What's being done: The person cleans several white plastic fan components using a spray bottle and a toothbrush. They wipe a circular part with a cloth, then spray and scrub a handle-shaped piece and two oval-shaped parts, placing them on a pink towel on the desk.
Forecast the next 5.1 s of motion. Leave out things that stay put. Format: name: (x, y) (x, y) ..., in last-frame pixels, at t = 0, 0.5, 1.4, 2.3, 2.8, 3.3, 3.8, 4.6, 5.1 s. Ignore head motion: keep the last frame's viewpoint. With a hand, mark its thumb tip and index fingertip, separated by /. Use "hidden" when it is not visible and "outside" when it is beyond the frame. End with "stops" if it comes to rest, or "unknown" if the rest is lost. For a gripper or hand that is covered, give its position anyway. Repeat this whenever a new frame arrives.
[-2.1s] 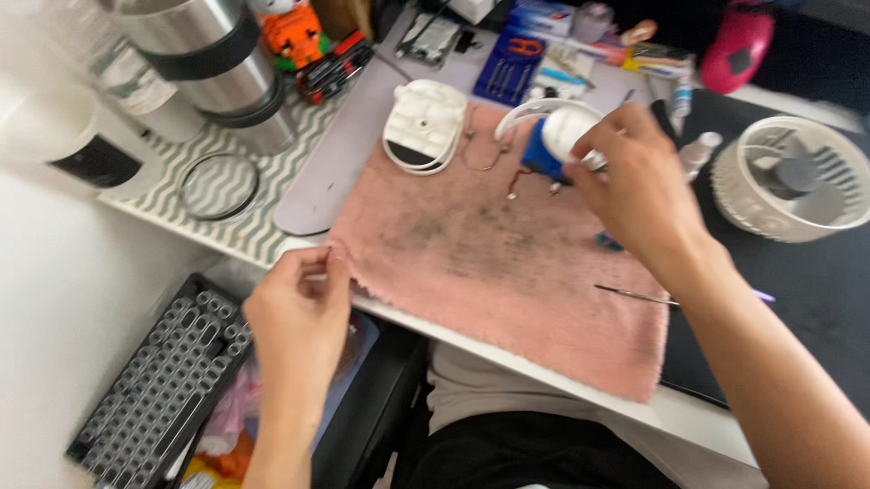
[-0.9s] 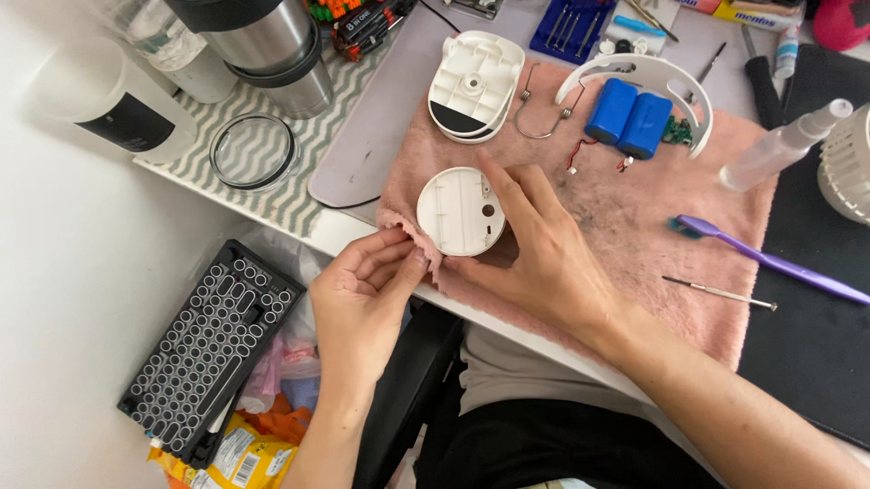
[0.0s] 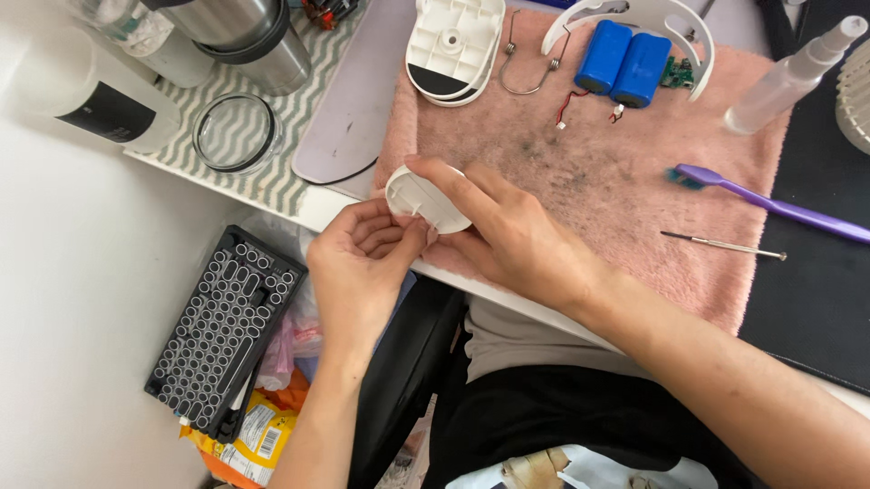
round white plastic cover: (427, 200) (436, 202) (451, 186) (445, 228) (439, 206) (454, 167) (440, 190) (415, 203) (454, 166)
left hand: (426, 225)/(405, 209) (408, 207)/(408, 208) (418, 231)/(391, 189) (418, 220)/(402, 201) (416, 218)/(402, 191) (410, 219)/(396, 190) (430, 225)/(404, 195) (426, 218)/(409, 206) (401, 217)/(392, 209)
right hand: (433, 243)/(416, 160) (451, 243)/(416, 164) (434, 250)/(461, 139) (450, 270)/(406, 187) (434, 264)/(443, 171) (436, 233)/(473, 136) (433, 255)/(446, 151) (421, 266)/(398, 158) (453, 226)/(454, 111)

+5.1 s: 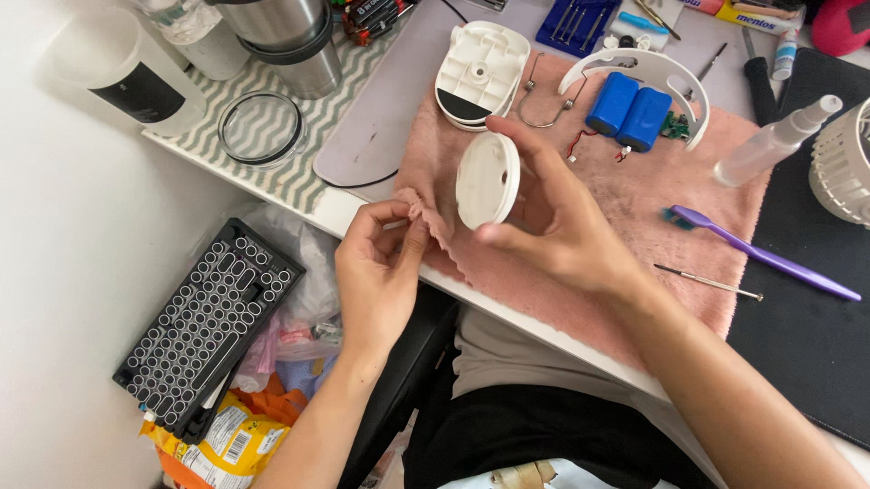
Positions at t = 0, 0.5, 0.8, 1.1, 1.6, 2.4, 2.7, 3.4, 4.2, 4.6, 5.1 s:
round white plastic cover: (487, 179) (450, 192) (453, 191) (450, 194) (425, 190) (436, 179) (437, 192) (444, 169) (432, 203) (484, 194) (454, 210)
pink towel: (598, 204) (583, 204) (583, 201) (577, 204) (576, 206) (581, 202) stops
left hand: (423, 223)/(415, 215) (463, 229)/(425, 209) (453, 226)/(435, 224) (451, 227)/(429, 213) (456, 226)/(442, 214) (454, 218)/(449, 203) (445, 217)/(442, 199) (451, 212)/(440, 198) (438, 207)/(418, 193) (436, 204)/(418, 183) (439, 208)/(435, 185)
right hand: (480, 234)/(491, 130) (481, 201)/(466, 244) (480, 198)/(460, 241) (466, 199)/(445, 154) (436, 205)/(418, 163) (452, 190)/(428, 144) (461, 206)/(433, 150) (460, 189)/(451, 133) (458, 228)/(427, 160) (508, 169)/(446, 154) (453, 241)/(445, 172)

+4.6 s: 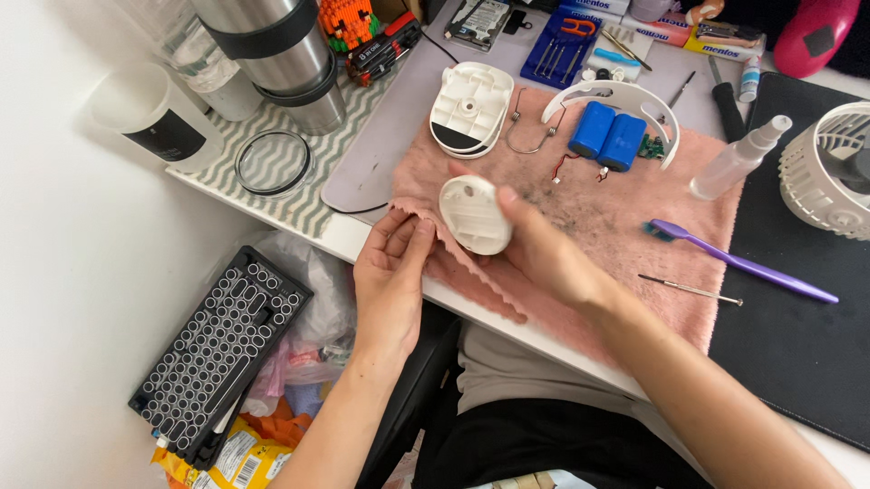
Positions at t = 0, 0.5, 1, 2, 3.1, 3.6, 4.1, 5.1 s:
round white plastic cover: (474, 215) (447, 230) (435, 231) (442, 222) (517, 221) (517, 221) (517, 221) (587, 274)
left hand: (430, 224)/(413, 207) (432, 228)/(428, 208) (375, 206)/(420, 200) (390, 221)/(413, 218) (379, 231)/(354, 207) (508, 304)/(498, 286) (515, 273)/(488, 279) (593, 232)/(628, 202)
right hand: (489, 191)/(436, 180) (444, 257)/(436, 195) (420, 271)/(410, 202) (426, 253)/(424, 182) (548, 297)/(549, 279) (564, 321)/(583, 324) (536, 263)/(559, 219) (648, 247)/(628, 220)

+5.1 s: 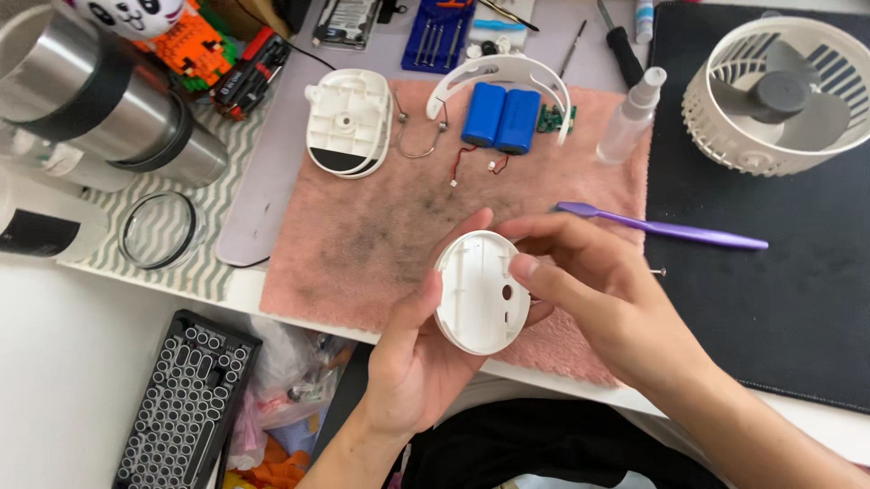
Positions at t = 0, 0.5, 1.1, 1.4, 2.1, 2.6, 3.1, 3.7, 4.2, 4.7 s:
round white plastic cover: (481, 292) (480, 299) (494, 284) (653, 314) outside outside stops
curved white slotted fan handle: (503, 68) (503, 68) (503, 68) (503, 68) (503, 68) (503, 68) (503, 68) (485, 59) (420, 146) (422, 259)
left hand: (438, 272)/(489, 216) (443, 289)/(487, 225) (475, 285)/(507, 218) (716, 395)/(653, 283) (720, 346)/(724, 262) (589, 266)/(590, 236) (427, 162)/(423, 155) (372, 174)/(359, 141) (510, 257)/(316, 48) (484, 353)/(351, 158)
right hand: (515, 265)/(497, 234) (484, 264)/(481, 247) (617, 322)/(628, 270) (773, 432)/(764, 259) outside outside (602, 213)/(588, 202) (578, 147)/(539, 144) (531, 213)/(536, 209) (585, 183)/(647, 89)

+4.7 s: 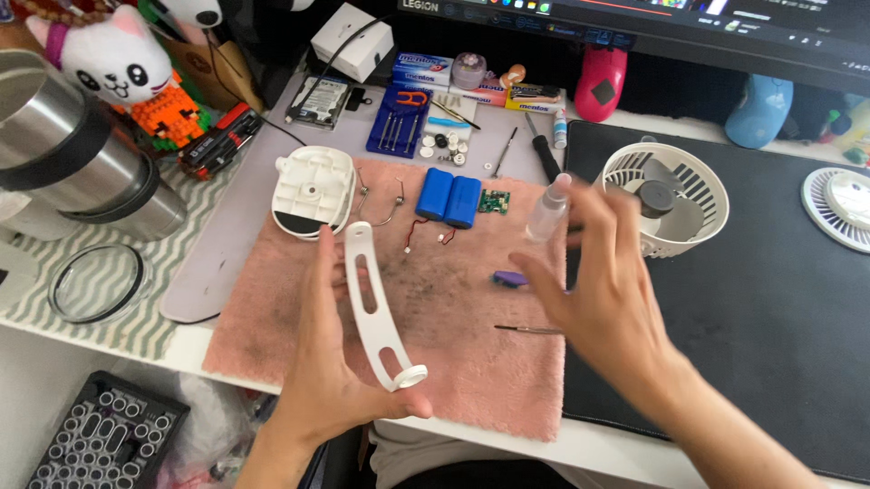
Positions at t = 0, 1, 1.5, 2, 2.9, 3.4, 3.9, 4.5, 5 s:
curved white slotted fan handle: (377, 319) (400, 346) (397, 337) (383, 336) (382, 318) (387, 339) (394, 346) (398, 353) (392, 353)
clear spray bottle: (546, 212) (467, 300) (494, 374) (495, 378) (514, 253) (515, 245) (529, 250) stops
purple toothbrush: (514, 280) (514, 280) (514, 280) (514, 280) (514, 280) (514, 280) (525, 278) (541, 281) (487, 303)
left hand: (430, 405)/(321, 229) (432, 419)/(389, 266) (422, 433)/(368, 258) (421, 383)/(361, 273) (418, 412)/(343, 242) (399, 419)/(363, 246) (362, 331)/(372, 253) (386, 334)/(381, 266) (379, 312)/(401, 255)
right hand: (514, 259)/(554, 195) (448, 319)/(431, 279) (466, 393)/(454, 351) (475, 400)/(456, 359) (514, 285)/(499, 221) (515, 261)/(519, 235) (560, 301)/(557, 283) (573, 295)/(582, 286) (543, 331)/(531, 306)

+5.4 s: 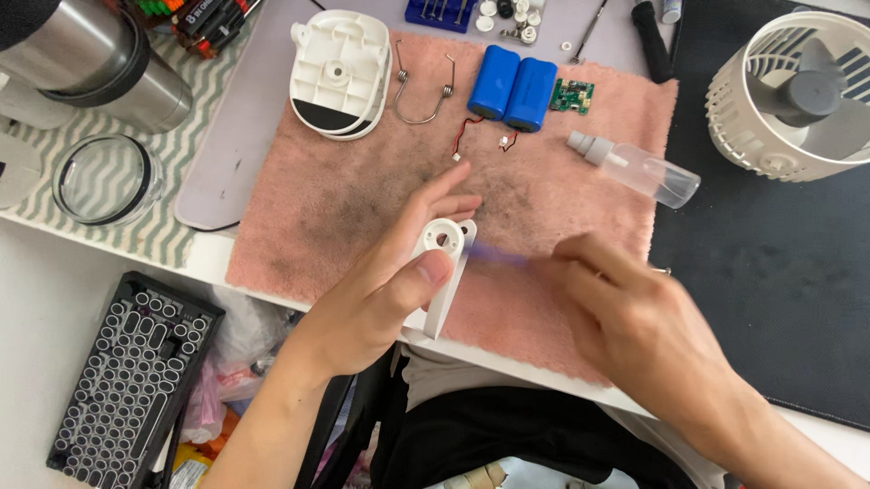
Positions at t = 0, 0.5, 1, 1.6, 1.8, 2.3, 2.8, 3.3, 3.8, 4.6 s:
curved white slotted fan handle: (440, 289) (445, 290) (442, 295) (448, 287) (448, 291) (459, 258) (455, 241) (444, 234) (441, 235) (432, 242)
purple toothbrush: (523, 258) (529, 252) (521, 245) (496, 339) (509, 251) (546, 215) (503, 208) (479, 172) (489, 247) (493, 271)
left hand: (444, 256)/(466, 168) (448, 264)/(458, 160) (442, 273)/(453, 163) (445, 308)/(462, 171) (441, 325)/(461, 176) (471, 392)/(422, 148) (474, 343)/(452, 168) (472, 344)/(420, 171) (477, 343)/(415, 181) (485, 336)/(422, 212)
right hand: (556, 293)/(536, 276) (564, 282)/(547, 269) (565, 268)/(537, 253) (502, 346)/(499, 360) (535, 281)/(529, 269) (574, 237)/(570, 233) (550, 214)/(536, 211) (537, 189)/(526, 184) (539, 245)/(529, 245) (533, 269)/(521, 271)

